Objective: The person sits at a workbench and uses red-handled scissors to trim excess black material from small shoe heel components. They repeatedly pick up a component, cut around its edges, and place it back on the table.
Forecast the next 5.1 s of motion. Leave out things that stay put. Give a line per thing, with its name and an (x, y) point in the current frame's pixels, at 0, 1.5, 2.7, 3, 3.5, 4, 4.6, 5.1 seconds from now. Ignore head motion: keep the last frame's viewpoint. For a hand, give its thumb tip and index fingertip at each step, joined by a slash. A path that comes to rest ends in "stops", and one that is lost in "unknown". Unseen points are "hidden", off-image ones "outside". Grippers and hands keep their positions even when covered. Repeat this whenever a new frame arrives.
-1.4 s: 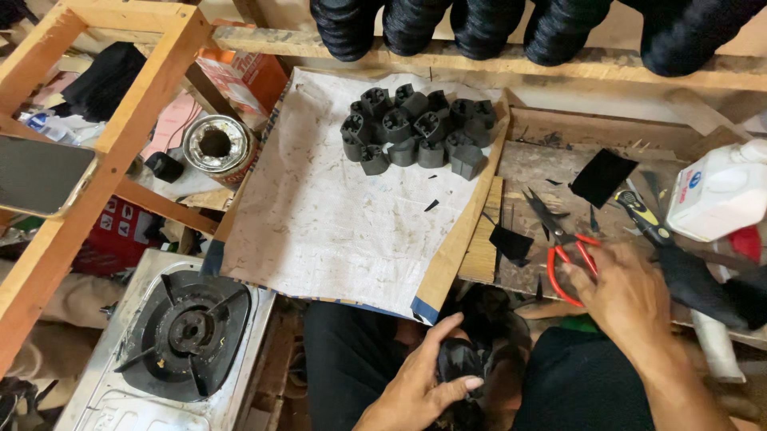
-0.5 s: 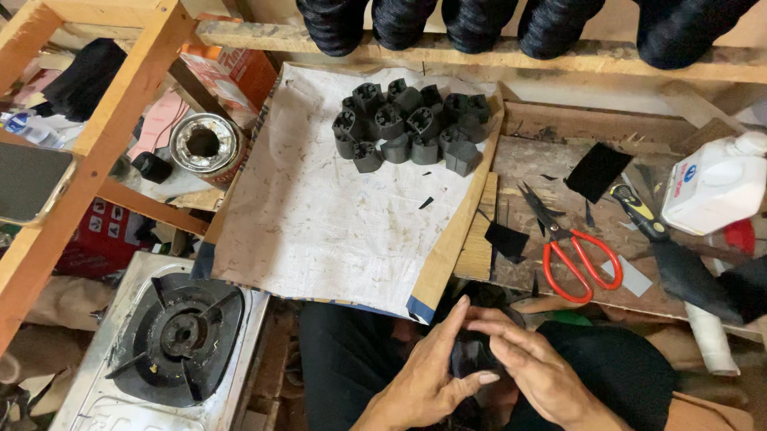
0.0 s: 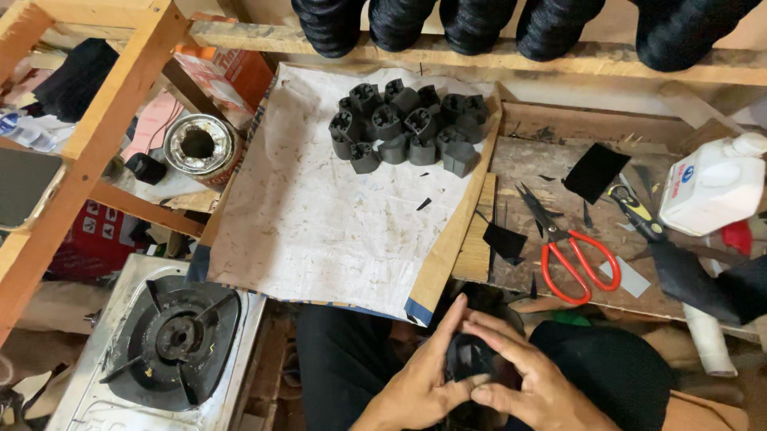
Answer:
black fabric-covered shoe heel: (470, 359) (470, 358) (456, 349) (433, 330) (429, 315) (446, 351) (443, 316) (432, 315)
left hand: (479, 386)/(460, 299) (474, 370)/(460, 310) (471, 379)/(459, 323) (426, 340)/(437, 300) (406, 316)/(434, 291) (417, 308)/(462, 283) (447, 332)/(443, 284) (452, 335)/(438, 288)
right hand: (483, 393)/(470, 334) (473, 380)/(473, 340) (512, 332)/(500, 320) (550, 281)/(567, 259) (564, 272)/(586, 246) (486, 334)/(472, 324) (544, 277)/(558, 256) (583, 278)/(589, 254)

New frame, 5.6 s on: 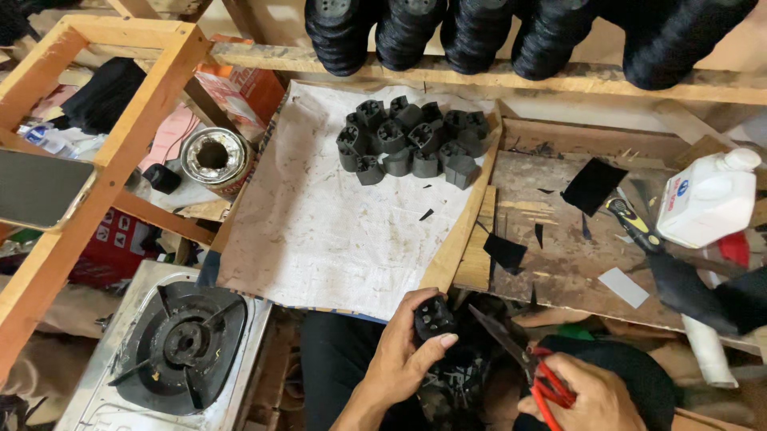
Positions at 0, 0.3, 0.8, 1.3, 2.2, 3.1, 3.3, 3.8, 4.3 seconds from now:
red-handled scissors: (533, 364) (527, 366) (532, 372) (523, 376) (553, 286) (556, 239) stops
black fabric-covered shoe heel: (433, 318) (439, 326) (440, 330) (432, 334) (424, 342) (456, 358) (457, 356) (469, 334) (577, 375)
left hand: (451, 340)/(436, 294) (457, 347)/(443, 301) (456, 349)/(441, 304) (450, 353)/(437, 308) (440, 365)/(433, 315) (471, 380)/(464, 324) (475, 380)/(464, 323) (459, 338)/(469, 299) (445, 243)/(444, 218)
right hand: (526, 405)/(542, 376) (529, 407)/(540, 353) (546, 415)/(550, 406) (527, 417)/(537, 399) (547, 313)/(571, 298) (471, 331)/(459, 328) (471, 334)/(461, 333) (471, 358)/(473, 324) (573, 391)/(583, 353)

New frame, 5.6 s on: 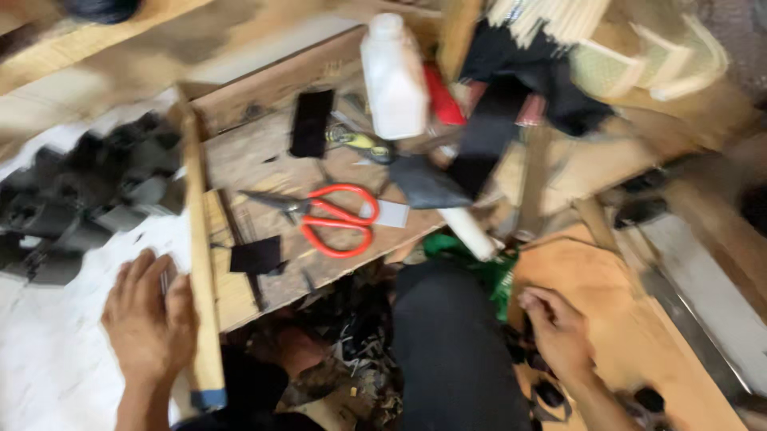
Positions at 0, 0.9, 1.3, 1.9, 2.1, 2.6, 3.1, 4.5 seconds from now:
black fabric strip: hidden hidden (364, 324) (344, 383) (350, 380) (342, 364) (328, 333) (399, 293)
left hand: (179, 283)/(163, 260) (202, 280)/(183, 258) (209, 275)/(186, 253) (315, 401)/(317, 386) (316, 412)/(318, 389) (337, 397)/(332, 354) (296, 333)/(312, 340) (14, 265)/outside
right hand: (523, 292)/(521, 283) (354, 318)/(357, 310) (351, 329)/(341, 318) (401, 349)/(367, 325) (383, 348)/(372, 325) (353, 334)/(343, 324) (345, 319)/(350, 325) (381, 286)/(376, 274)

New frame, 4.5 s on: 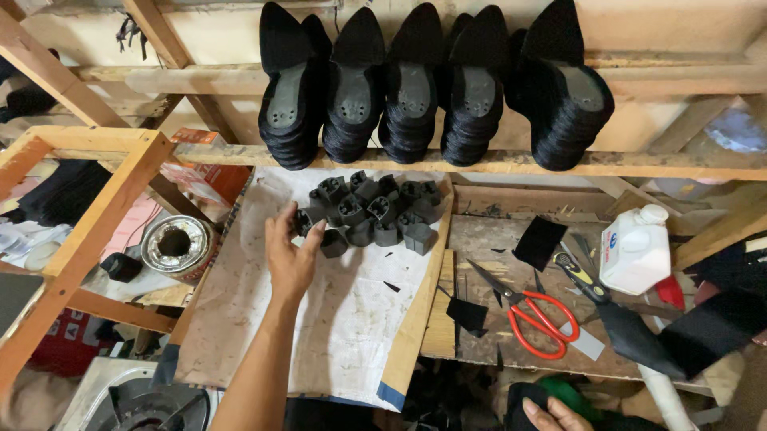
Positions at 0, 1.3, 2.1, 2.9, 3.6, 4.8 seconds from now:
black fabric strip: (527, 405) outside outside outside outside outside
dark gray plastic shoe heel: (308, 220) (426, 387) (437, 410) (433, 416) (445, 420) (450, 428)
left hand: (322, 224)/(295, 202) (422, 401)/(425, 365) (437, 424)/(433, 379) (443, 422)/(429, 388) outside/(444, 386) outside/(447, 382)
right hand: (515, 388)/(511, 374) (482, 417)/(478, 413) (478, 426)/(479, 426) outside/(483, 424) stops

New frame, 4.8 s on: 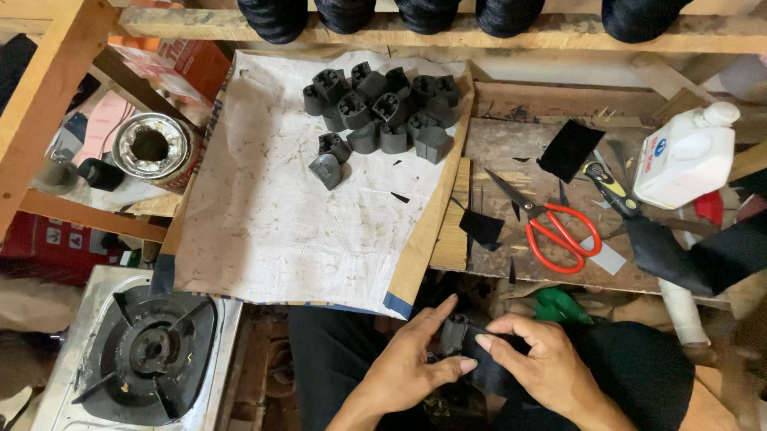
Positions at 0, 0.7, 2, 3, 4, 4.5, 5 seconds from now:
black fabric strip: (489, 363) (487, 363) (475, 369) (470, 382) (463, 375) (453, 376) (464, 360)
dark gray plastic shoe heel: (455, 336) (458, 336) (454, 338) (450, 355) (444, 354) (445, 354) (446, 342)
left hand: (475, 371)/(454, 295) (474, 364)/(454, 296) (470, 361)/(465, 319) (450, 368)/(459, 332) (436, 375)/(444, 332) (430, 368)/(455, 333) (455, 371)/(451, 327)
right hand: (485, 342)/(488, 336) (486, 342)/(490, 336) (481, 355)/(484, 346) (478, 359)/(482, 353) (495, 351)/(496, 347) (473, 348)/(473, 348) (472, 355)/(479, 349)

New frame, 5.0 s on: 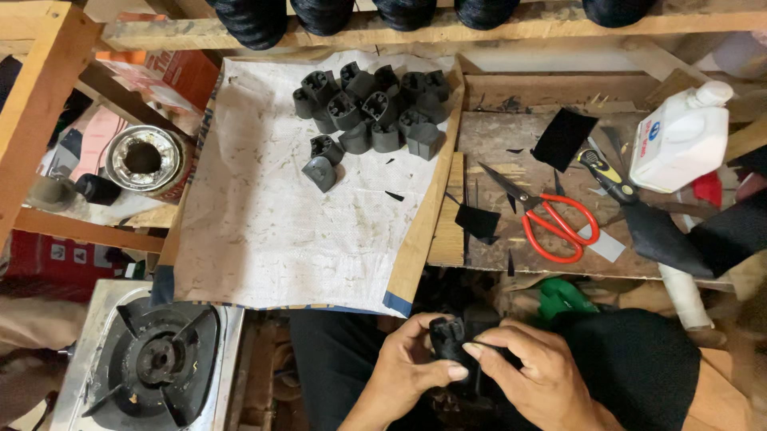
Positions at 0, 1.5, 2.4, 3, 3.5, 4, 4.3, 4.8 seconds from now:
black fabric strip: (467, 356) (480, 367) (474, 359) (487, 356) (473, 373) (467, 369) stops
dark gray plastic shoe heel: (448, 339) (453, 337) (441, 342) (447, 352) (437, 352) (441, 359) (445, 344) (443, 346)
left hand: (458, 368)/(453, 323) (464, 362)/(447, 311) (445, 362)/(439, 322) (457, 378)/(444, 321) (451, 386)/(435, 328) (452, 392)/(440, 331) (445, 372)/(435, 318) (439, 365)/(431, 322)
right hand: (475, 350)/(481, 344) (485, 358)/(490, 343) (491, 343)/(486, 325) (487, 377)/(487, 342) (490, 363)/(500, 357) (476, 345)/(478, 340) (480, 344)/(486, 338) (479, 355)/(492, 350)

